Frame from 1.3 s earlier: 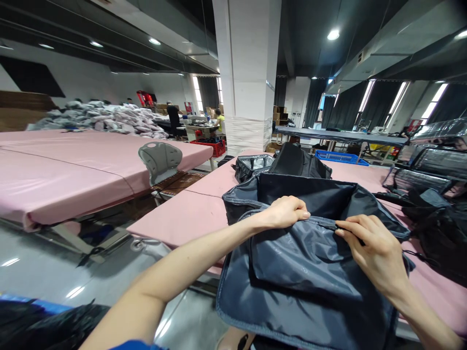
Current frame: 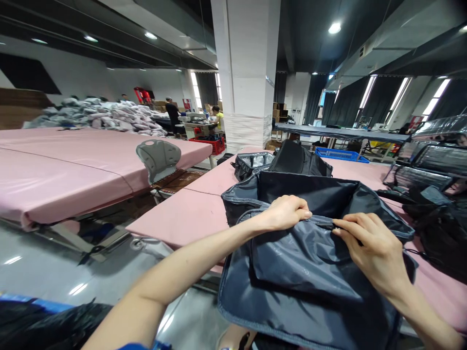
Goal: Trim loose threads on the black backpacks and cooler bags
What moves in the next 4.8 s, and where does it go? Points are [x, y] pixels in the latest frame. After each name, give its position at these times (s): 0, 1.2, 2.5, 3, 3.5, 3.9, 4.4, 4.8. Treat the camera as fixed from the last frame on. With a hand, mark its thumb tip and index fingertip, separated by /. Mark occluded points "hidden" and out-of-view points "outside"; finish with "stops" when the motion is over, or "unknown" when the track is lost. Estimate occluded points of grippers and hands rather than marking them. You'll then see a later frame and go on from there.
black camouflage backpack: [314, 258] [324, 236] [304, 224] [301, 230] [307, 236] [306, 236] [306, 242] [312, 252]
small black thread snips: [330, 226] hidden [308, 141] [291, 164] [276, 282] [294, 308] [391, 206] [397, 227]
left hand: [310, 214]/[305, 220] [286, 151]/[281, 153] [262, 146]/[282, 157] [266, 146]/[278, 158] [272, 159]/[266, 142] [320, 228]/[336, 228] [292, 206]/[300, 200] [281, 198]/[274, 201]
right hand: [339, 228]/[334, 224] [441, 186]/[430, 175] [300, 141]/[294, 135] [304, 161]/[283, 152] [281, 266]/[270, 267] [299, 291]/[282, 280] [370, 214]/[354, 211] [387, 231]/[379, 234]

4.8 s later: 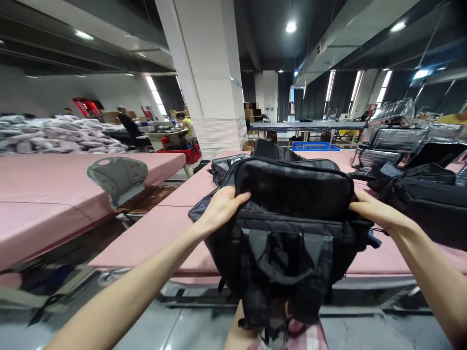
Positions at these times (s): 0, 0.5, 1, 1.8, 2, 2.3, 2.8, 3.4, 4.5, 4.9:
black camouflage backpack: [283, 238] [283, 225] [283, 226] [283, 226] [282, 229] [288, 220] [287, 225] stops
small black thread snips: [346, 201] [353, 219] [366, 193] [342, 207] [340, 206] [356, 240] [321, 236] [328, 244] [330, 235] [287, 233]
left hand: [251, 195]/[245, 200] [253, 172]/[249, 179] unknown
right hand: [340, 206]/[335, 210] [345, 215]/[349, 213] [362, 192]/[362, 192] [346, 210]/[347, 207] [347, 209]/[347, 206] [347, 238]/[349, 232] [323, 241]/[324, 237] [326, 247]/[327, 240] [334, 246]/[334, 237] [292, 239]/[289, 230]

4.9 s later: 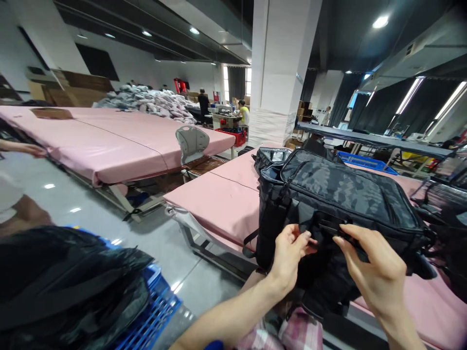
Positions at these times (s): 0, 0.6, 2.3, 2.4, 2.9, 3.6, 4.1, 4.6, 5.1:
black camouflage backpack: [336, 228] [336, 226] [300, 298] [297, 300] [307, 244] [312, 253] [314, 256] [312, 253] [314, 251]
small black thread snips: [339, 233] [333, 228] [409, 345] [410, 347] [362, 246] [348, 280] [331, 324] [326, 319] [293, 332]
left hand: [313, 233]/[306, 232] [317, 237]/[318, 237] [249, 265]/[237, 276] [248, 265]/[237, 278] [277, 212]/[269, 216] [283, 314]/[294, 309] [292, 312]/[293, 309] [291, 303]/[295, 305] [300, 298]/[303, 299]
right hand: [343, 241]/[344, 231] [337, 236]/[336, 230] [388, 344]/[382, 324] [388, 344]/[382, 324] [359, 245]/[359, 241] [319, 347]/[318, 339] [320, 309]/[320, 331] [310, 308]/[310, 331] [278, 326]/[282, 341]

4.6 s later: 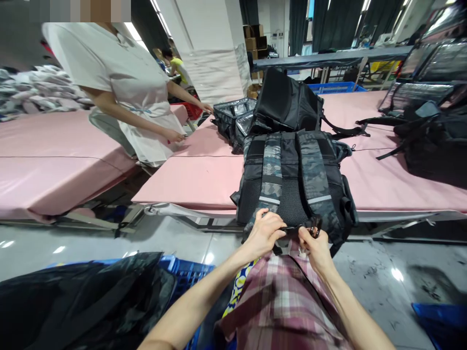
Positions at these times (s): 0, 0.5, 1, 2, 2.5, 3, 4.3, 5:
black camouflage backpack: [293, 187] [295, 184] [296, 186] [291, 185] [298, 212] [301, 206] [294, 213] [325, 222]
small black thread snips: [314, 228] [292, 247] [315, 235] [336, 220] [345, 214] [352, 234] [353, 186] [412, 193]
left hand: [285, 230]/[288, 230] [291, 224]/[294, 223] [296, 258]/[299, 253] [271, 244]/[270, 244] [297, 230]/[302, 230] [286, 64]/[307, 84] [229, 164]/[228, 159] [284, 194]/[281, 188]
right hand: [299, 227]/[304, 241] [278, 248]/[285, 256] [304, 232]/[307, 241] [332, 227]/[334, 218] [328, 217]/[329, 210] [340, 232]/[339, 229] [352, 187]/[352, 181] [422, 179]/[413, 186]

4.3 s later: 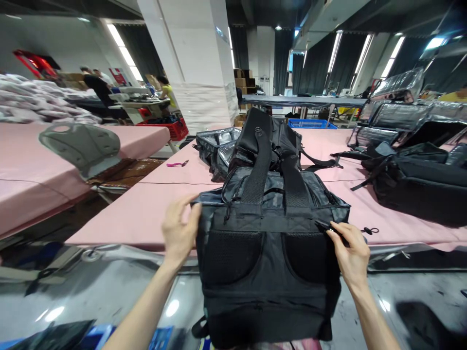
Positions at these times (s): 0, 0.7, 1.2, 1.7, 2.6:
black camouflage backpack: [270, 262] [304, 267] [345, 321] [362, 339] [359, 340]
small black thread snips: [328, 228] [381, 230] outside outside outside
left hand: [197, 206]/[198, 198] [260, 237]/[258, 228] [303, 262]/[302, 252] [312, 273]/[314, 261] [314, 278]/[316, 264]
right hand: [328, 229]/[327, 223] [387, 217]/[381, 222] outside outside outside

